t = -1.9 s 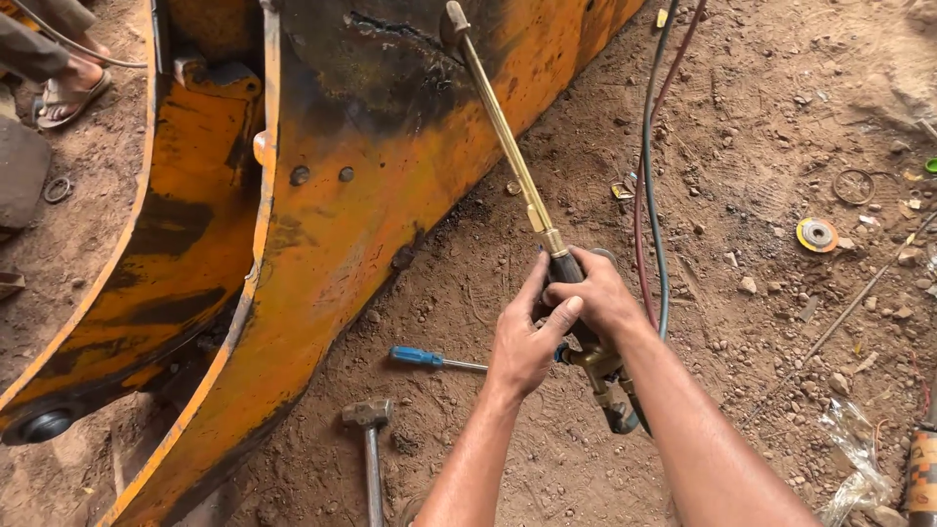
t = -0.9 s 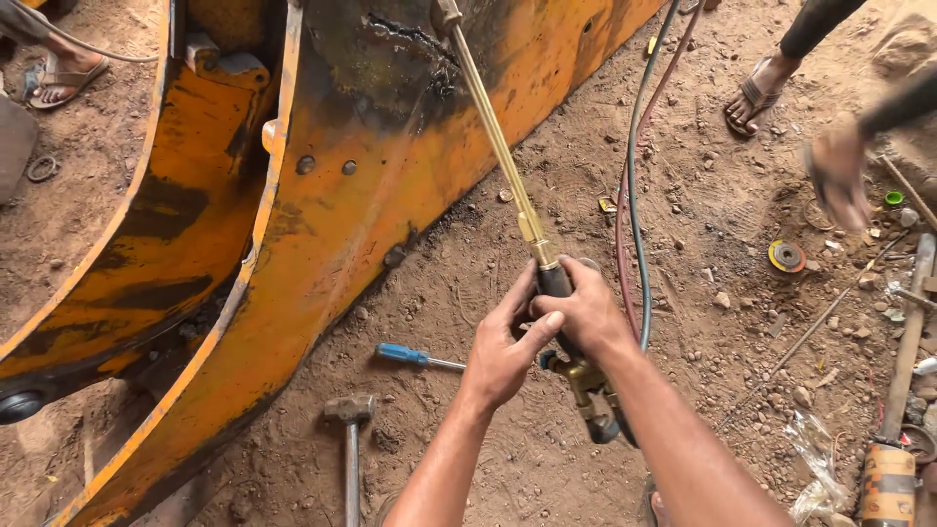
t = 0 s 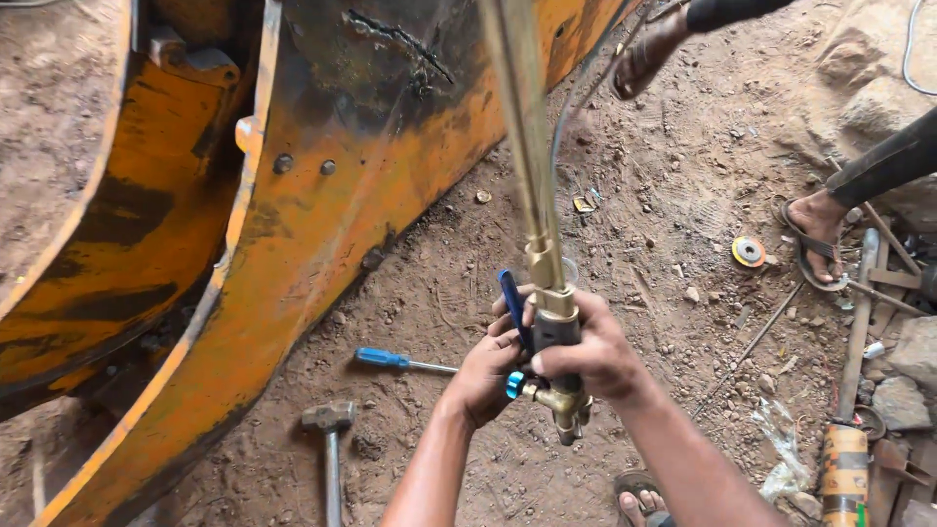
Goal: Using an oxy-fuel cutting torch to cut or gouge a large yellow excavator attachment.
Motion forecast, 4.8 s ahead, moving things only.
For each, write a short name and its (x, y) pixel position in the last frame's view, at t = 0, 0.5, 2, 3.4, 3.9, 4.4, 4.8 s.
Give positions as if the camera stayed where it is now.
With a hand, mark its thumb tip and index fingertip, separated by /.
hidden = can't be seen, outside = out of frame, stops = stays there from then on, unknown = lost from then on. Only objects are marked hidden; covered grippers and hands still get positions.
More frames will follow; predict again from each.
brass oxy-fuel cutting torch: (545, 256) (539, 234) (498, 273) (501, 250) (500, 278) (527, 249) (524, 249)
left hand: (528, 336)/(539, 311) (554, 351)/(555, 351) (554, 322)/(566, 315) (564, 321)/(571, 323) (586, 330)/(588, 326) (581, 338)/(575, 322) (578, 339)/(574, 324)
right hand: (548, 363)/(521, 314) (547, 337)/(535, 302) (541, 354)/(535, 309) (532, 339)/(531, 288) (550, 359)/(538, 305) (563, 348)/(551, 313) (556, 346)/(550, 314)

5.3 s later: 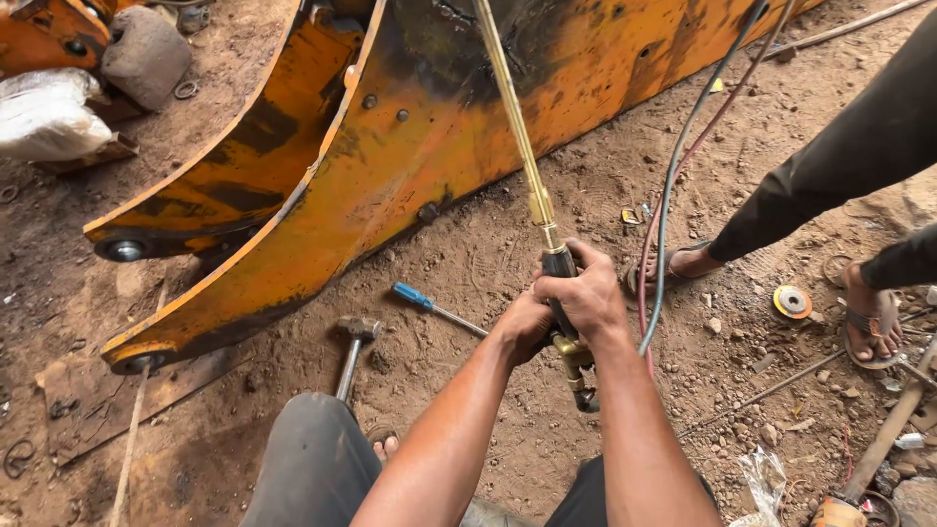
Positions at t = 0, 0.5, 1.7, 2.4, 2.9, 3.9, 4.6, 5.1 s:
left hand: (575, 307)/(578, 293) (571, 308)/(575, 296) (571, 305)/(573, 287) (571, 306)/(571, 295) (565, 305)/(568, 299) (571, 292)/(570, 301) (550, 314)/(561, 321) (554, 312)/(557, 326)
right hand: (540, 287)/(544, 264) (539, 286)/(544, 263) (535, 286)/(538, 268) (534, 283)/(538, 260) (532, 278)/(539, 261) (524, 272)/(541, 243) (530, 273)/(544, 250) (529, 272)/(543, 253)

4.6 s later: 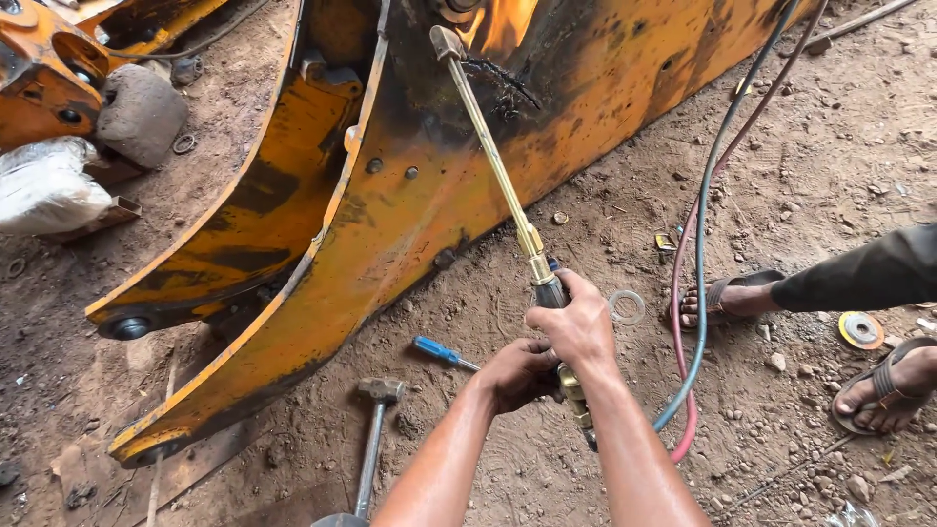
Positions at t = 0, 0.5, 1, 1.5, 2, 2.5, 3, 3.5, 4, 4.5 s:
brass oxy-fuel cutting torch: (529, 240) (530, 240) (537, 267) (534, 270) (541, 264) (540, 254) (539, 246) (545, 231) stops
left hand: (560, 352)/(572, 358) (564, 350)/(568, 365) (595, 356)/(595, 351) (588, 358)/(591, 354) (582, 372)/(588, 349) (586, 350)/(583, 350) (513, 279)/(534, 264) (548, 270)/(524, 217) stops
right hand: (534, 317)/(548, 287) (533, 315)/(546, 291) (555, 350)/(563, 309) (553, 353)/(562, 307) (552, 345)/(572, 295) (549, 335)/(567, 292) (545, 318)/(564, 277) (545, 294)/(557, 267) (541, 298)/(560, 271) (537, 299)/(557, 277)

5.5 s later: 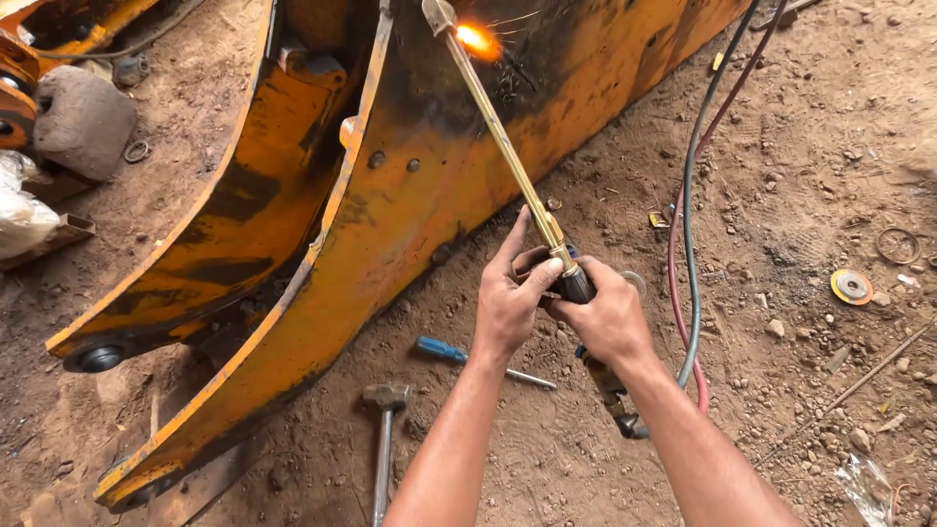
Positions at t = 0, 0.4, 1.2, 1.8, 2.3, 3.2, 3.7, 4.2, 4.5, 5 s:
right hand: (550, 303)/(565, 271) (549, 308)/(566, 278) (549, 305)/(563, 279) (543, 304)/(581, 245) stops

